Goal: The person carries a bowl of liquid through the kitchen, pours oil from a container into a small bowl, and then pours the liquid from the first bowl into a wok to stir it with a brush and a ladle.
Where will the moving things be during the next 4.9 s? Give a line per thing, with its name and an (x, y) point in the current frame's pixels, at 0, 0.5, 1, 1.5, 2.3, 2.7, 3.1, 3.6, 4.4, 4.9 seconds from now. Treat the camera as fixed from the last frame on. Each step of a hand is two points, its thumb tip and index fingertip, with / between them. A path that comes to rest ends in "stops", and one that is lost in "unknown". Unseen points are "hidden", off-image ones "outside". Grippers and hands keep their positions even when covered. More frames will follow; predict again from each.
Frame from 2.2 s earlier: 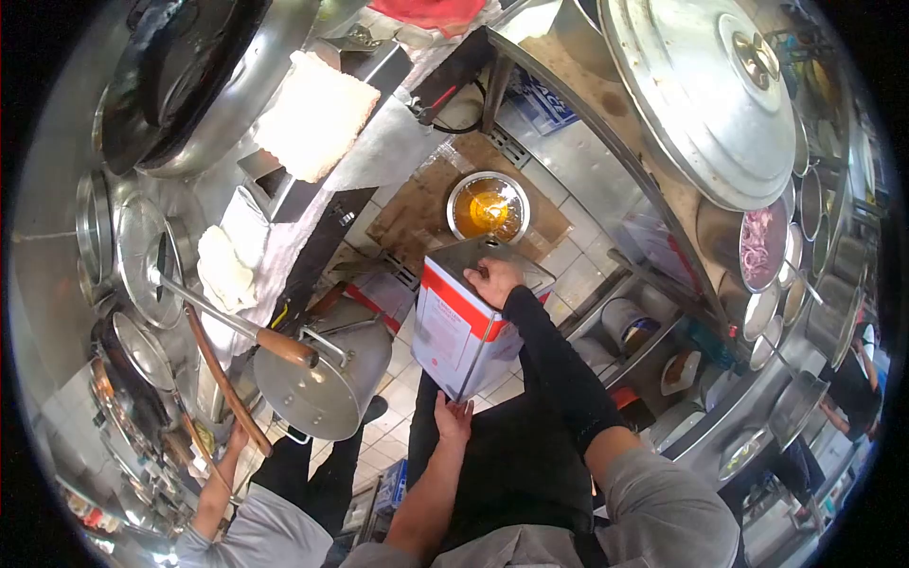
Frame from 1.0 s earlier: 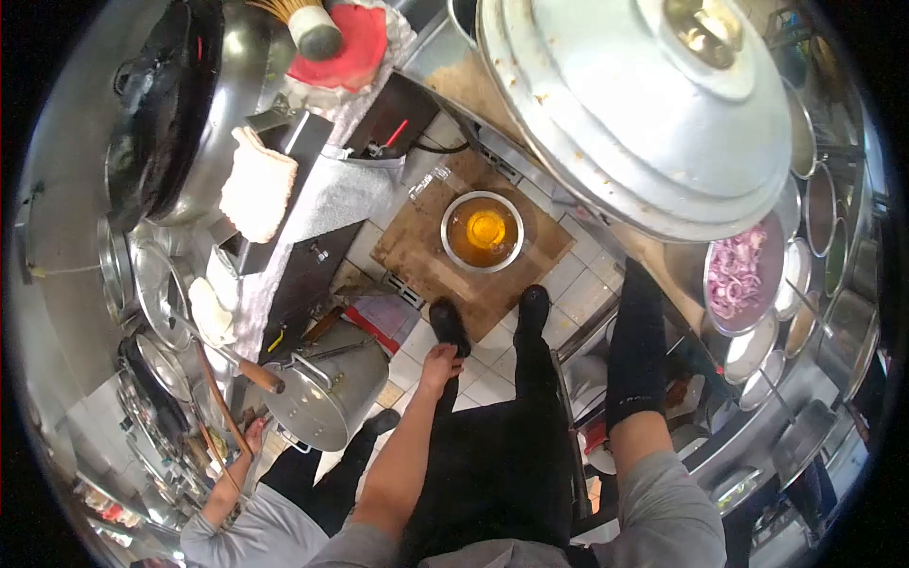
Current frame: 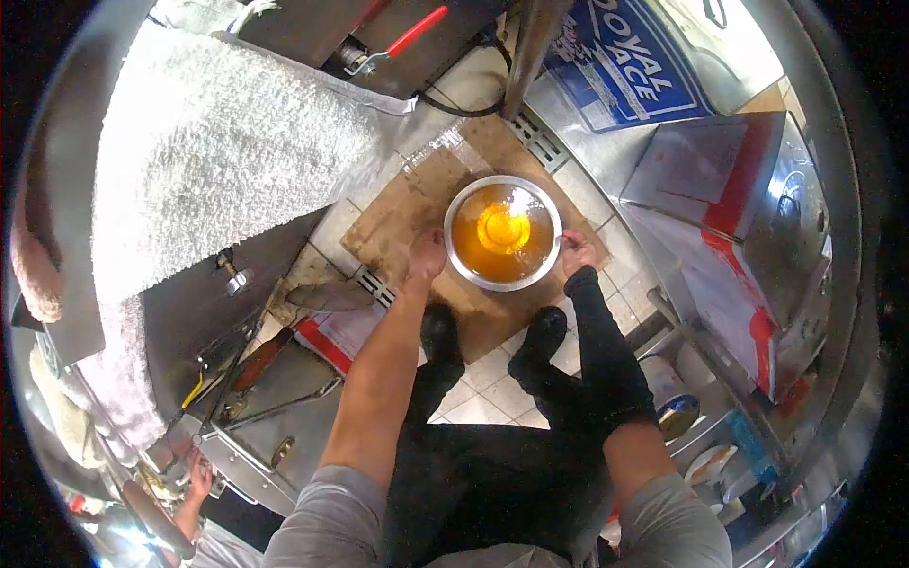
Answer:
steel bowl of golden oil: (503, 233) (504, 234) (522, 287) outside hidden hidden hidden hidden hidden hidden
left hand: (439, 236)/(439, 234) (451, 234)/(449, 233) (437, 294)/(435, 288) outside unknown
right hand: (560, 240)/(560, 235) (557, 239)/(559, 236) (593, 284)/(599, 277) outside/(771, 552) unknown

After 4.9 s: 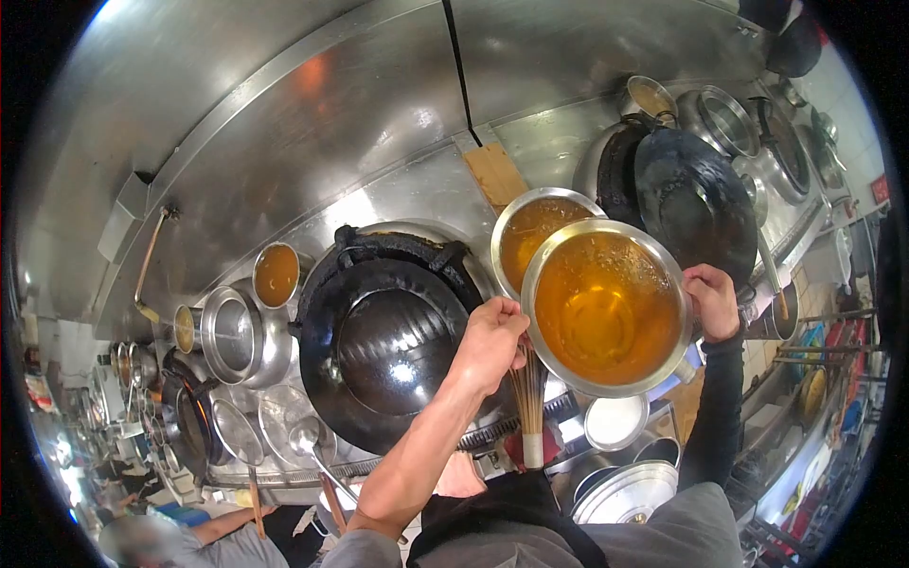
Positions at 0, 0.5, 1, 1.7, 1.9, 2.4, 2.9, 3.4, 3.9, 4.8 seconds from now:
steel bowl of golden oil: (606, 307) (579, 233) (502, 142) (484, 149) stops
steel bowl of golden oil: (538, 230) (538, 230) (538, 230) (538, 230) (538, 230) (538, 230) (555, 252) (554, 250) (544, 238) (544, 238)
left hand: (526, 316)/(527, 315) (492, 249)/(493, 246) (422, 154)/(426, 153) (426, 157)/(427, 155) (427, 155)/(427, 153) (450, 330)/(449, 321) (539, 324)/(535, 328) (536, 311)/(533, 320) (531, 325)/(535, 334) (486, 480)/(481, 472)
right hand: (691, 282)/(684, 281) (666, 201)/(660, 201) (576, 110)/(572, 110) (538, 125)/(537, 128) (537, 127)/(538, 127) (626, 232)/(629, 236) (617, 280)/(615, 285) (614, 275)/(613, 278) (648, 267)/(653, 268) (708, 490)/(688, 452)

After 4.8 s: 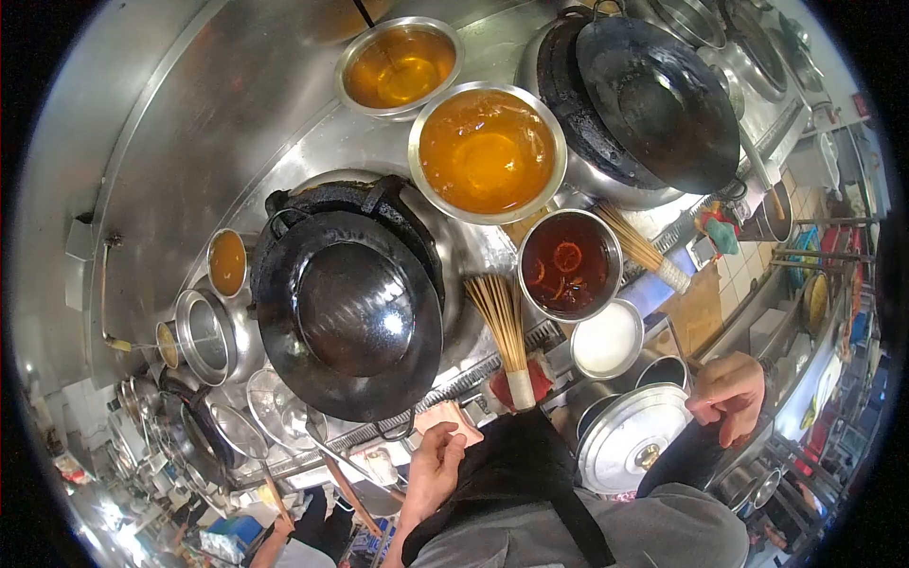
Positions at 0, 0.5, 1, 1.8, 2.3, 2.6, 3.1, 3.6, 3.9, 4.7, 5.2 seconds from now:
large aluminum lid: (635, 440) (635, 440) (635, 440) (635, 440) (635, 440) (635, 440) (635, 440) (627, 451) (538, 527) (560, 412) (564, 435)
left hand: (460, 440)/(455, 429) (495, 406)/(489, 398) (543, 314)/(540, 319) (528, 301)/(526, 303) (576, 362)/(569, 366) (570, 353)/(563, 356) (552, 373)/(547, 368) (439, 508)/(441, 503) (398, 538)/(402, 535) (457, 523)/(457, 522) (462, 426)/(459, 417)
right hand: (721, 449)/(692, 398) (639, 283)/(641, 281) (620, 264)/(621, 264) (616, 265)/(612, 271) (642, 336)/(645, 343) (640, 330)/(642, 343) (683, 392)/(689, 385) (631, 475)/(651, 464) (544, 563)/(571, 556) (586, 406)/(595, 404) (476, 416)/(479, 405)

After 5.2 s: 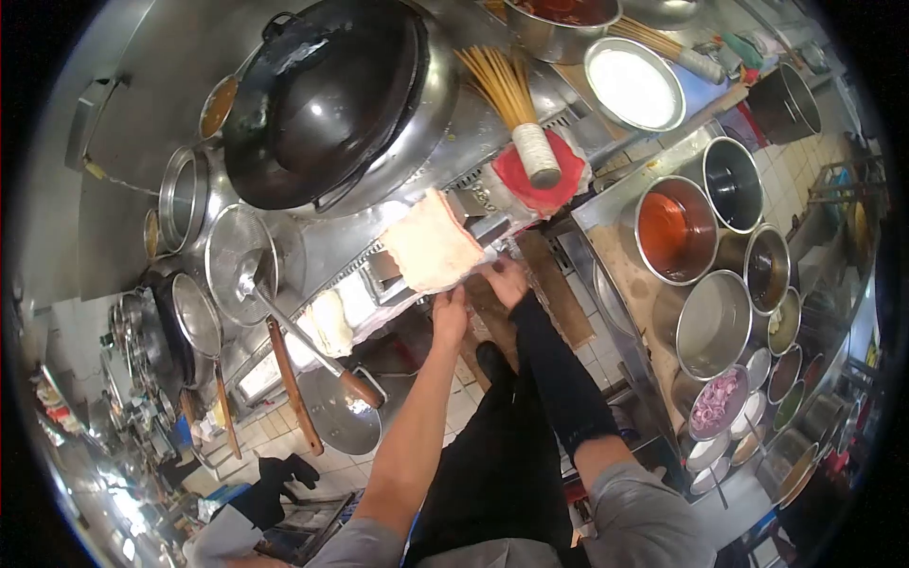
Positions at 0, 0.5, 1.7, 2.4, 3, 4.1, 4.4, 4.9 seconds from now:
white towel: (476, 270) (474, 297) (464, 301) hidden hidden hidden hidden hidden
folded cream cloth: (331, 322) (331, 322) (331, 322) (333, 314) (347, 311) (272, 400) (283, 398) (288, 366)
steel ladle with wooden grip: (303, 337) (303, 337) (303, 337) (303, 337) (303, 337) (293, 302) (267, 144) (326, 125)
left hand: (462, 287)/(459, 282) (458, 291)/(473, 293) (459, 305)/(468, 309) (327, 331)/(303, 334) (329, 324)/(303, 318) (225, 407)/(230, 386) (238, 407)/(243, 389) (237, 371)/(248, 351)
right hand: (481, 265)/(486, 257) (480, 330)/(473, 304) (478, 313)/(480, 300) (540, 142)/(533, 121) (439, 279)/(436, 253) (316, 369)/(330, 358) (292, 233)/(301, 203) (319, 189)/(333, 202)

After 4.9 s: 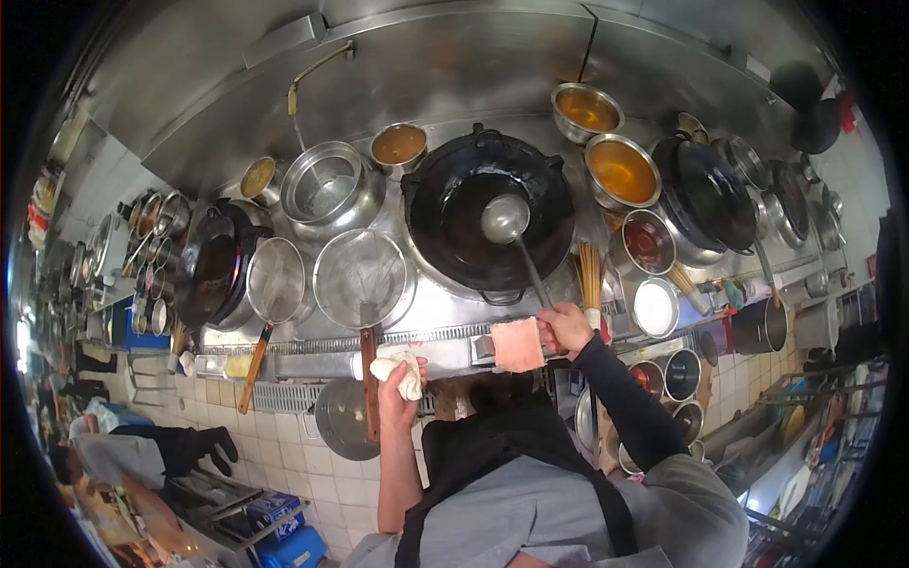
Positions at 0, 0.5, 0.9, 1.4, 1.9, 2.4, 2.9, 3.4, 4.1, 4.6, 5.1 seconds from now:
folded cream cloth: (399, 373) (396, 382) (414, 384) (445, 354) (439, 371) (422, 387) (446, 359) (451, 313) (474, 301) (480, 285) (479, 293)
steel ladle with wooden grip: (530, 268) (501, 149) (471, 129) (551, 243) (498, 132) (481, 196) (542, 259) (453, 255) (494, 277) (491, 260) (496, 261)
bamboo wok brush: (589, 287) (589, 287) (589, 287) (589, 287) (589, 287) (589, 287) (589, 287) (590, 286) (506, 191) (499, 191) (505, 224)
left hand: (401, 363)/(409, 354) (403, 365)/(411, 357) (435, 358)/(441, 353) (459, 333)/(468, 333) (438, 369)/(444, 365) (426, 373)/(434, 365) (438, 340)/(462, 332) (479, 318)/(450, 304) (452, 284)/(480, 294) (455, 267)/(481, 275) (472, 272)/(495, 281)
right hand: (541, 313)/(545, 322) (538, 150)/(516, 161) (495, 163)/(492, 169) (572, 298)/(576, 300) (529, 145)/(507, 158) (507, 267)/(508, 258) (539, 316)/(546, 315) (584, 324)/(604, 303) (537, 204)/(534, 194) (530, 208)/(527, 201) (535, 224)/(534, 219)

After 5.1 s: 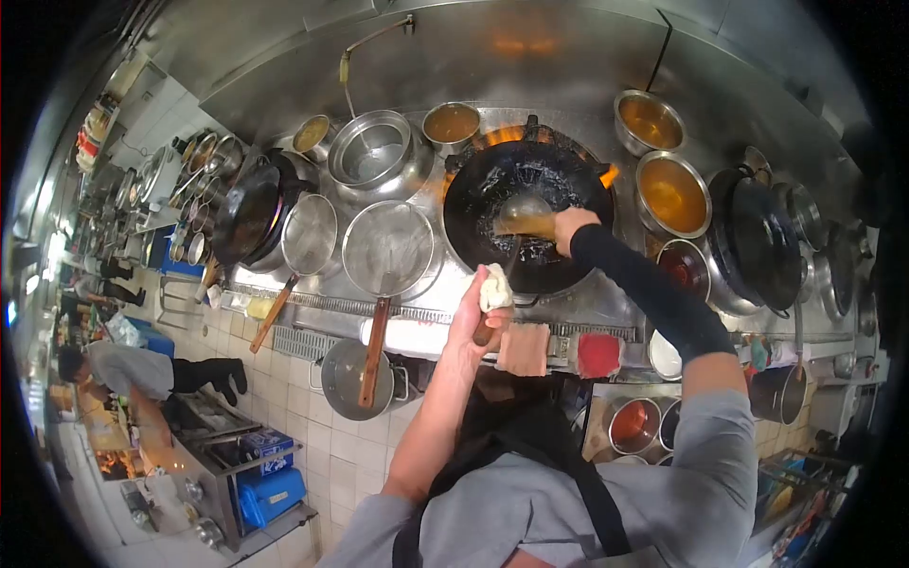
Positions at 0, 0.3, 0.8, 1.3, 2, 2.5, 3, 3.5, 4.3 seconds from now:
folded cream cloth: (494, 290) (482, 303) (377, 338) (411, 325) (409, 346) (452, 349) (471, 283) (456, 274) (502, 302)
steel ladle with wooden grip: (511, 263) (498, 260) (414, 287) (440, 265) (395, 296) (400, 318) stops
bamboo wok brush: (535, 226) (539, 232) (522, 236) (544, 216) (495, 180) (479, 200) (524, 259) (484, 227) (536, 236)
left hand: (479, 270)/(499, 284) (499, 295)/(497, 306) (383, 358)/(379, 332) (415, 337)/(408, 306) (430, 349)/(419, 342) (451, 325)/(457, 328) (476, 276)/(470, 285) (468, 278)/(467, 274) (510, 291)/(497, 296)
right hand: (563, 233)/(564, 227) (567, 244)/(571, 238) (554, 258)/(551, 244) (561, 228)/(564, 220) (514, 205)/(519, 201) (495, 227)/(505, 220) (545, 287)/(548, 274) (501, 254)/(506, 245) (547, 253)/(553, 242)

